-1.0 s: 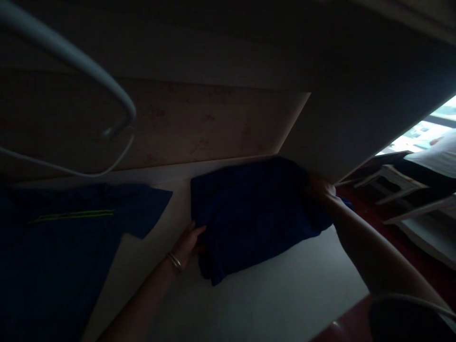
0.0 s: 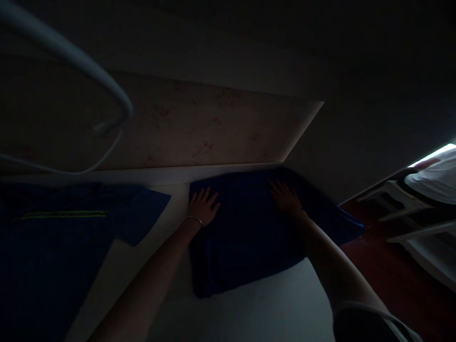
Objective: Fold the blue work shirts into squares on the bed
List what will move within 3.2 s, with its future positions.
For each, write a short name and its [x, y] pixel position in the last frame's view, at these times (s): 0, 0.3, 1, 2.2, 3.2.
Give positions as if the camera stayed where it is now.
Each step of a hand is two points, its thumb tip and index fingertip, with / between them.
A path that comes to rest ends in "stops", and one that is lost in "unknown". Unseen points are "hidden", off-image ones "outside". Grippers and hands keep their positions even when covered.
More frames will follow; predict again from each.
blue work shirt with thin yellow stripes: [46, 266] [46, 266] [46, 266] outside [147, 336]
left hand: [221, 204]/[218, 194] [217, 209]/[213, 197] [144, 341]/[158, 298] outside outside
right hand: [273, 192]/[272, 183] [279, 191]/[280, 183] [265, 239]/[263, 219] [162, 185]/[167, 186] [238, 328]/[244, 292]

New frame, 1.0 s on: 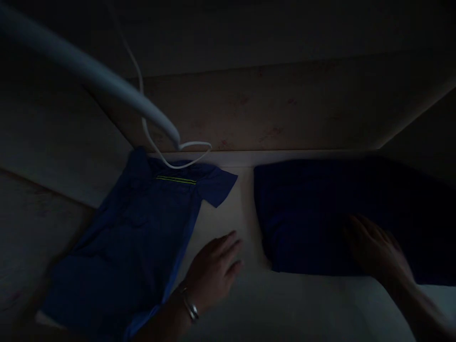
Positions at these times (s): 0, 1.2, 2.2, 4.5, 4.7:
blue work shirt with thin yellow stripes: [132, 242] [123, 262] [229, 270] [228, 242] [227, 243]
left hand: [239, 263]/[242, 243] [202, 294]/[214, 273] outside/[202, 313] [144, 191]/[141, 189] [170, 188]/[167, 181]
right hand: [343, 231]/[340, 211] [237, 164]/[239, 165] [309, 294]/[315, 271] [327, 173]/[329, 173] [309, 172]/[311, 165]

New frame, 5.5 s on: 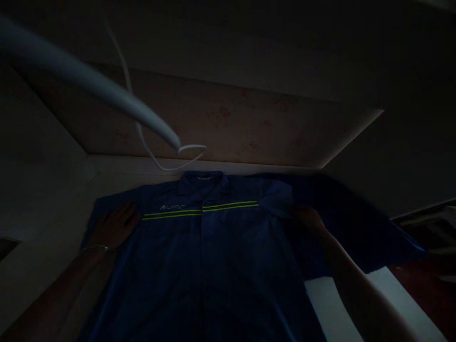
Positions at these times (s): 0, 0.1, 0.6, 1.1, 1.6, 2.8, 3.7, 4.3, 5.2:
blue work shirt with thin yellow stripes: [203, 261] [202, 261] [202, 261] [202, 261] [202, 261] [201, 249] [201, 267] [201, 267] [203, 262]

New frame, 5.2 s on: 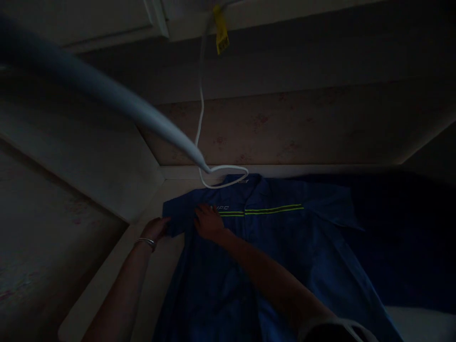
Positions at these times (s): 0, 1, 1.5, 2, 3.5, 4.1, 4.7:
blue work shirt with thin yellow stripes: [249, 261] [252, 263] [257, 269] [257, 266] [255, 266] [260, 263] [257, 265]
right hand: [196, 221]/[195, 211] [234, 208]/[233, 203] [228, 201]/[229, 198] [235, 200]/[231, 197] [345, 186]/[346, 188] [286, 202]/[285, 202] [298, 210]/[294, 202]

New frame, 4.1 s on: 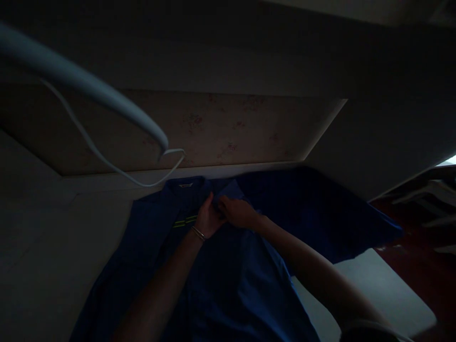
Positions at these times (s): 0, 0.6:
left hand: [215, 195]/[222, 201] [211, 204]/[211, 202]
right hand: [221, 204]/[222, 204] [234, 209]/[232, 202]

